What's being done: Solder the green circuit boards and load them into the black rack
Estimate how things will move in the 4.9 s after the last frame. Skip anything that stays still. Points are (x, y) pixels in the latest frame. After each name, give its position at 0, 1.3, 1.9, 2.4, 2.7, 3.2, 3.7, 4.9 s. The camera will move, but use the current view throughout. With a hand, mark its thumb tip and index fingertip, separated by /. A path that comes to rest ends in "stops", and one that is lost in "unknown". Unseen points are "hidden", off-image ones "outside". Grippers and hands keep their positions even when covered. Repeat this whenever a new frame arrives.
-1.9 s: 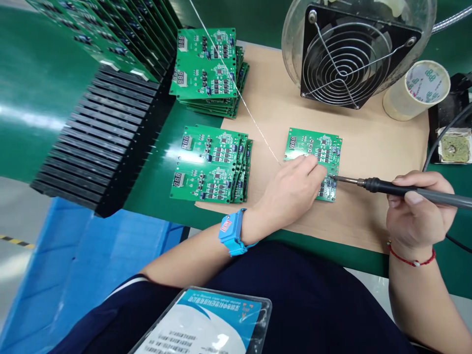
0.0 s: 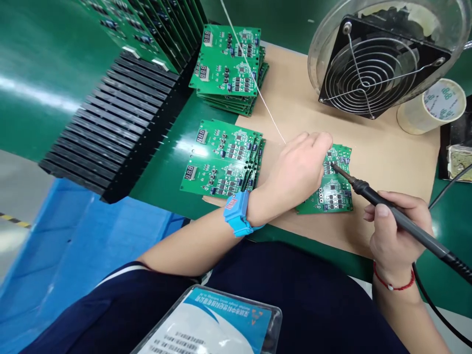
soldering iron: (395, 214) (394, 217) (380, 213) (392, 208) (398, 212) (395, 225) (392, 224) (401, 256)
solder wire: (263, 100) (280, 103) (287, 99) (258, 115) (248, 92) (233, 86) (249, 100) (265, 110)
left hand: (311, 155)/(326, 155) (324, 159)/(339, 155) (350, 206)/(359, 219) (341, 192)/(341, 194) (315, 193)/(314, 199) (289, 161)/(300, 165) (308, 168)/(311, 170) (306, 184)/(313, 191)
right hand: (374, 205)/(377, 196) (379, 211)/(383, 202) (357, 209)/(367, 188) (367, 206)/(379, 189) (373, 210)/(384, 194) (375, 221)/(380, 210) (370, 218)/(374, 206) (389, 253)/(395, 242)

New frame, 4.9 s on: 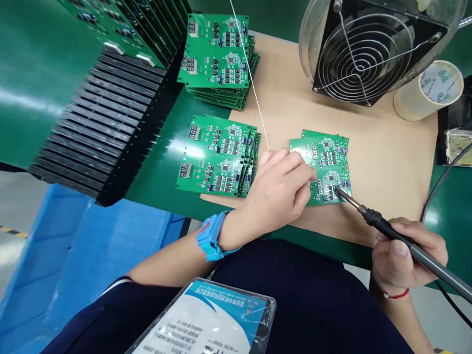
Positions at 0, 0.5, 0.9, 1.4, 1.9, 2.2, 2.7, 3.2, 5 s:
soldering iron: (402, 241) (400, 238) (398, 239) (403, 233) (409, 209) (407, 208) (397, 215) (406, 210) (421, 215)
solder wire: (257, 100) (266, 106) (272, 105) (275, 114) (254, 114) (245, 110) (275, 98) (242, 94) (258, 39)
green circuit board: (322, 168) (322, 168) (322, 168) (322, 168) (325, 157) (323, 151) (322, 151) (322, 151) (326, 157)
left hand: (304, 176)/(311, 183) (313, 179)/(316, 187) (315, 183)/(317, 191) (322, 188)/(320, 195) (320, 183)/(321, 184) (312, 171)/(321, 170) (323, 166)/(324, 174) (306, 144)/(317, 149) (325, 131)/(330, 127)
right hand: (390, 239)/(395, 228) (387, 236)/(391, 226) (395, 241)/(397, 229) (402, 242)/(411, 228) (401, 215)/(416, 198) (398, 213)/(410, 198) (392, 218)/(400, 208) (402, 220)/(415, 207) (406, 216)/(415, 200)

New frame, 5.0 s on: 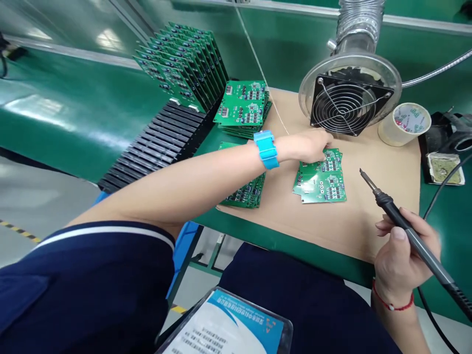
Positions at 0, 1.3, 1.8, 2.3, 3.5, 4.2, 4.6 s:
soldering iron: (404, 225) (387, 223) (386, 223) (387, 224) (376, 221) (396, 217) (384, 225)
solder wire: (269, 94) (285, 122) (275, 125) (287, 126) (270, 131) (246, 124) (243, 138)
green circuit board: (323, 176) (313, 195) (313, 195) (313, 195) (307, 185) stops
green circuit board: (318, 174) hidden hidden hidden (313, 187) stops
left hand: (321, 154)/(326, 151) (324, 176)/(323, 182) (316, 172)/(326, 172) (325, 179)/(334, 177) (318, 202)/(331, 207) (304, 197)/(304, 206) (287, 195)/(295, 198)
right hand: (391, 226)/(398, 212) (374, 222)/(374, 207) (374, 222)/(373, 207) (376, 223)/(373, 210) (361, 224)/(366, 205) (376, 216)/(389, 201) (377, 224)/(376, 217)

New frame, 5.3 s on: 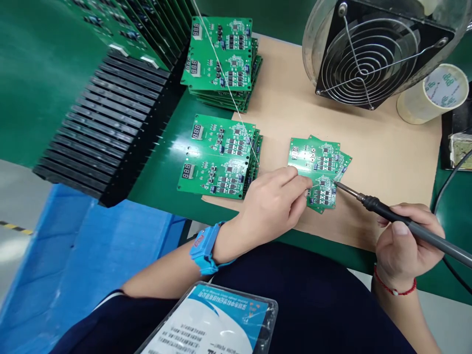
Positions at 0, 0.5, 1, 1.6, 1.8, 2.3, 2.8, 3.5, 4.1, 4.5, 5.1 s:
soldering iron: (400, 221) (401, 223) (410, 217) (407, 207) (407, 190) (388, 189) (388, 189) (390, 192) (391, 196) (398, 196) (405, 231)
solder wire: (237, 110) (243, 113) (229, 120) (247, 109) (241, 92) (248, 91) (254, 93) (264, 102) (269, 101) (259, 96) (281, 99)
green circuit board: (312, 173) (312, 173) (312, 173) (322, 172) (319, 171) stops
left hand: (301, 186)/(309, 187) (306, 188)/(309, 191) (301, 197)/(306, 191) (305, 171)/(317, 176) (299, 153)/(310, 157) (302, 145)/(309, 146) (309, 150)/(312, 154) (311, 153)/(319, 160) (321, 156)/(321, 164) (310, 154)/(318, 155) (319, 176)/(320, 185)
right hand: (395, 221)/(392, 213) (394, 224)/(392, 215) (404, 218)/(406, 208) (392, 208)/(402, 190) (387, 192)/(394, 177) (371, 191)/(372, 179) (379, 192)/(379, 179) (383, 194)/(385, 180) (380, 196)/(379, 185) (388, 197)/(387, 185) (398, 231)/(398, 222)

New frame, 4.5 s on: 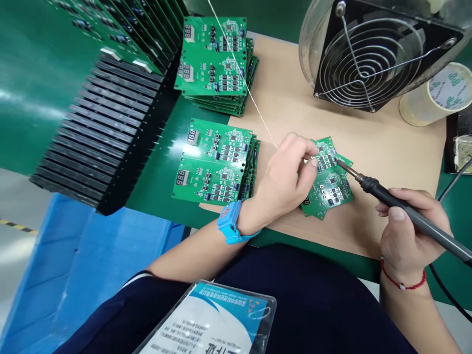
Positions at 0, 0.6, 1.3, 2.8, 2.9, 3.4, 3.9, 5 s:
soldering iron: (400, 206) (407, 241) (402, 240) (401, 234) (401, 234) (403, 235) (405, 240) (422, 226)
solder wire: (254, 102) (279, 104) (284, 111) (273, 107) (270, 109) (279, 110) (289, 113) (205, 70)
green circuit board: (319, 175) (317, 177) (319, 166) (319, 166) (319, 166) (319, 166) (319, 166) (313, 160)
left hand: (309, 160)/(317, 162) (319, 182)/(320, 191) (327, 184)/(325, 191) (326, 174)/(323, 180) (327, 175)/(325, 181) (330, 180)/(330, 185) (335, 182)/(348, 171) (294, 145)/(288, 136)
right hand: (390, 206)/(389, 193) (400, 241)/(400, 231) (392, 239)/(391, 228) (392, 232)/(391, 221) (391, 232)/(392, 221) (392, 234)/(393, 223) (393, 237)/(394, 227) (400, 226)/(414, 208)

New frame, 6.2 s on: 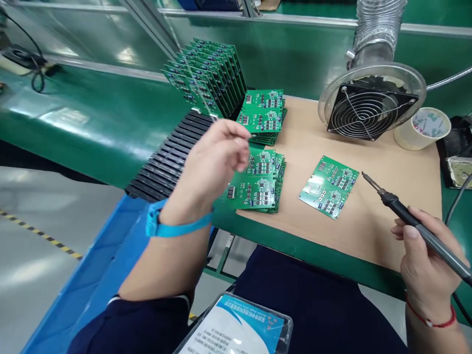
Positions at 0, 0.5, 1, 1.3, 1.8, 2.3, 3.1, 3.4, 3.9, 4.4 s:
soldering iron: (411, 221) (392, 205) (430, 199) (431, 193) (419, 194) (420, 196) (418, 195) (420, 196) (416, 196) (422, 195)
solder wire: (195, 84) (311, 110) (288, 129) (292, 116) (293, 130) (295, 131) (299, 134) (299, 134) (301, 134) (297, 136)
left hand: (253, 146)/(250, 143) (358, 203)/(359, 209) (332, 184)/(338, 187) (327, 168)/(333, 171) (332, 170)/(335, 175) (333, 173)/(336, 179) (339, 175)/(341, 182) (337, 175)/(340, 180) (340, 178)/(342, 184) (338, 176)/(338, 182)
right hand: (400, 227)/(405, 212) (371, 207)/(377, 186) (415, 196)/(414, 181) (421, 188)/(415, 184) (410, 191)/(405, 188) (413, 194)/(411, 189) (410, 192)/(407, 188) (414, 194)/(413, 188) (410, 194)/(407, 190) (417, 195)/(415, 187)

